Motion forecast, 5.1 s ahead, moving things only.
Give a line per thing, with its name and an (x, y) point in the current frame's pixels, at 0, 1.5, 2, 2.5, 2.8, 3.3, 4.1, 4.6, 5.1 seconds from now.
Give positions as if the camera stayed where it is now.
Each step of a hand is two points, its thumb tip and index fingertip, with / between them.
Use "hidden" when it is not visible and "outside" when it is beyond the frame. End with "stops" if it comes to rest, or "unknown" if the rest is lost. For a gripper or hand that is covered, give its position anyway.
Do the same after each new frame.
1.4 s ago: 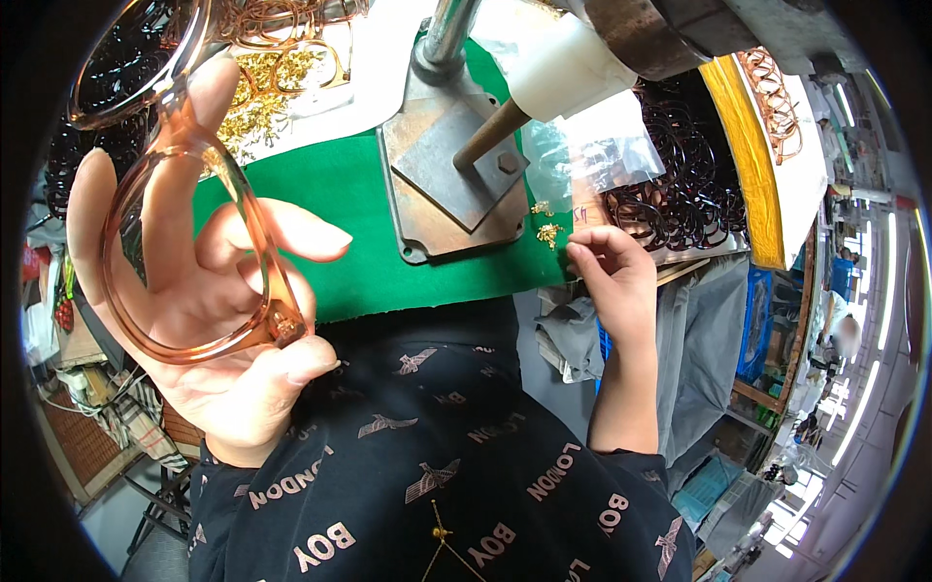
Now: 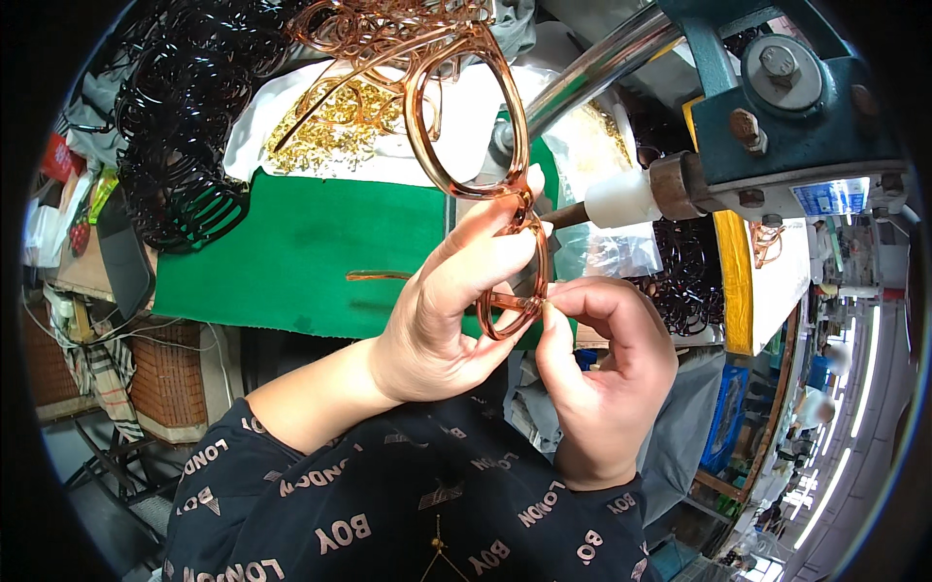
amber translucent eyeglass frame: (520, 201) (592, 144) (593, 100) (569, 133) (476, 135) (443, 370) (506, 373) (498, 404) (500, 419)
left hand: (527, 313)/(520, 225) (608, 299)/(573, 126) (641, 229)/(563, 89) (615, 253)/(575, 67) (507, 264)/(510, 105) (500, 457)/(530, 427) (530, 376)/(534, 358) (555, 416)/(551, 401) (550, 443)/(544, 426)
right hand: (546, 315)/(565, 304) (636, 271)/(611, 265) unknown

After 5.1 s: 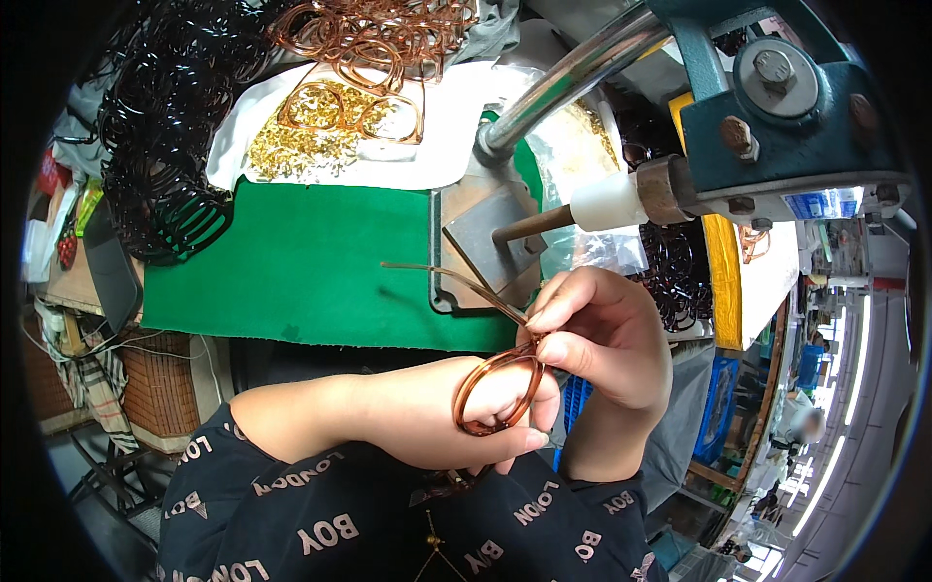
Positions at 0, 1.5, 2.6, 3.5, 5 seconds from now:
amber translucent eyeglass frame: (491, 425) (519, 403) (476, 419) (476, 420) (494, 417)
left hand: (541, 447)/(535, 429) (580, 418)/(574, 398) (508, 416)/(514, 405) (509, 416)/(517, 405) (552, 426)/(547, 414)
right hand: (541, 349)/(538, 322) (572, 301)/(569, 280) (565, 322)/(567, 323) (566, 326)/(569, 326) (538, 328)/(537, 294)

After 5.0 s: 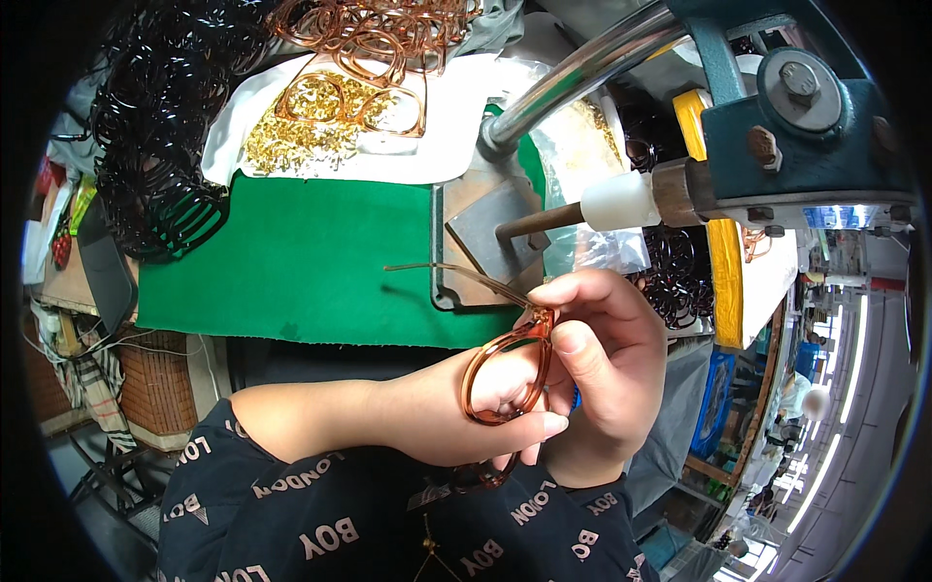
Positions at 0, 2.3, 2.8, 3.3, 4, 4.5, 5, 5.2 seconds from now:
amber translucent eyeglass frame: (499, 418) (608, 271) (439, 355) (439, 359) (367, 269) (332, 279) stops
amber translucent eyeglass frame: (351, 99) (351, 99) (351, 99) (351, 99) (351, 99) (304, 29) (130, 113) (219, 62)
left hand: (558, 427)/(553, 414) (678, 278)/(673, 312) (497, 357)/(497, 387) (493, 365)/(487, 394) (383, 313)/(336, 290) (306, 14)/(305, 32) (60, 205)/(177, 11) (234, 343)/(238, 27)

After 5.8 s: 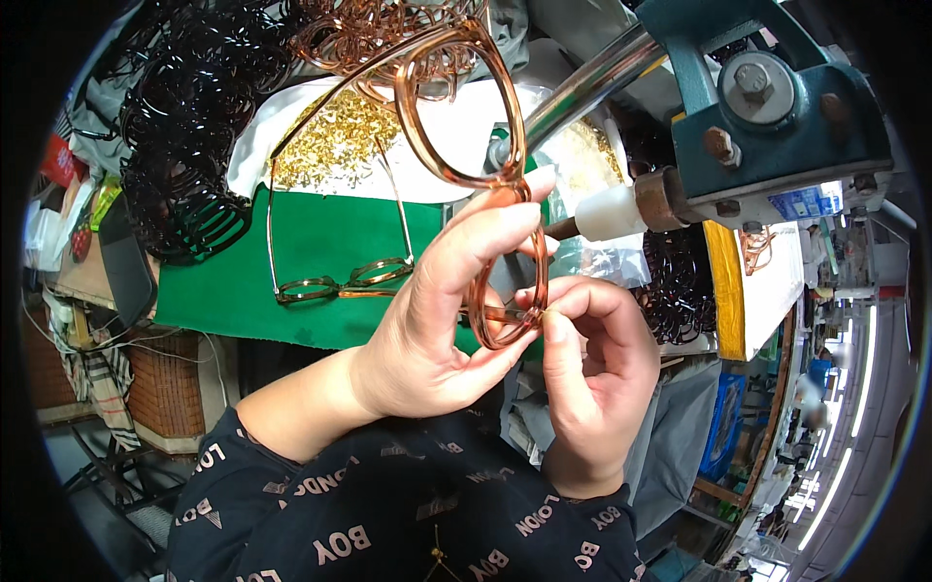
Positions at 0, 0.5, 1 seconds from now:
amber translucent eyeglass frame: (513, 186) (559, 171) (602, 129)
left hand: (525, 330)/(518, 191) (568, 336)/(532, 136) (630, 266)/(574, 116)
right hand: (543, 319)/(556, 311) (596, 325)/(605, 306) (794, 314)/(797, 276)

